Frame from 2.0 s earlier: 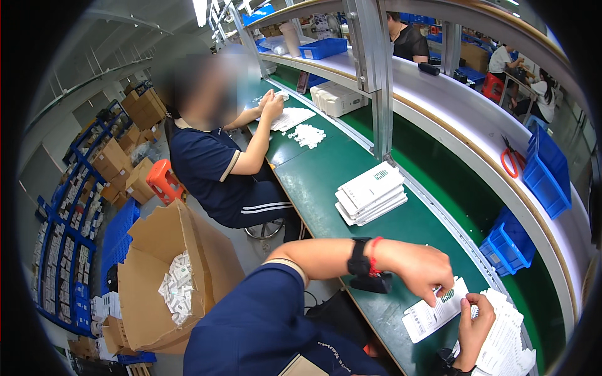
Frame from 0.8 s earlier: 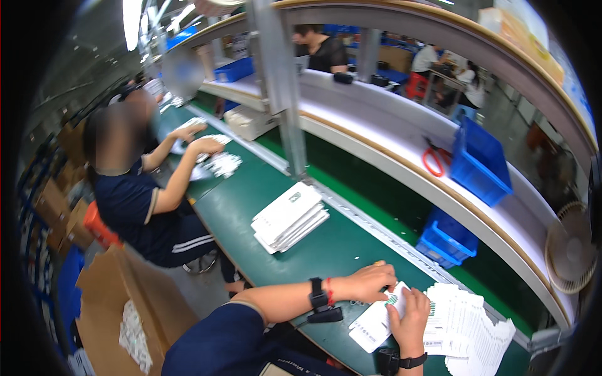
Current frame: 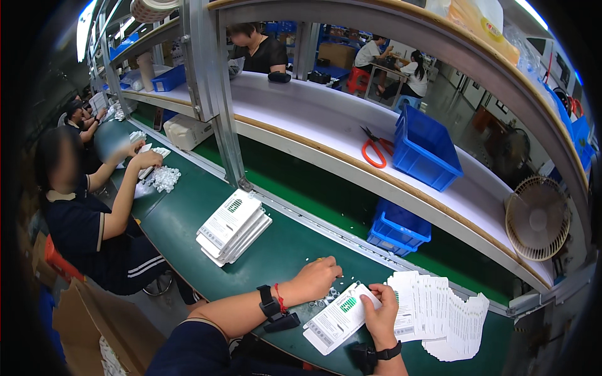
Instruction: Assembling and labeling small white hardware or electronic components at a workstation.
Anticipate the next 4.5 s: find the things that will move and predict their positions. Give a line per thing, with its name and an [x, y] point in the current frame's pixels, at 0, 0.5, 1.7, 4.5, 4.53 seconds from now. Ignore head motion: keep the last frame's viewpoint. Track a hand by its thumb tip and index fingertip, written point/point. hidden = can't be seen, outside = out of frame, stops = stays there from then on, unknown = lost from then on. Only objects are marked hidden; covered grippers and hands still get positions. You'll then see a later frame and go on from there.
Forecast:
small stack of white printed cards: [341, 318] [340, 327] [339, 300] [345, 314] [345, 314]
left hand: [333, 280]/[338, 277] [352, 300]/[353, 296] [342, 274]/[343, 271] [355, 299]/[356, 295] [355, 299]/[357, 295]
right hand: [360, 299]/[369, 290] [366, 295]/[369, 290] [353, 301]/[354, 287] [359, 298]/[360, 301] [359, 299]/[360, 301]

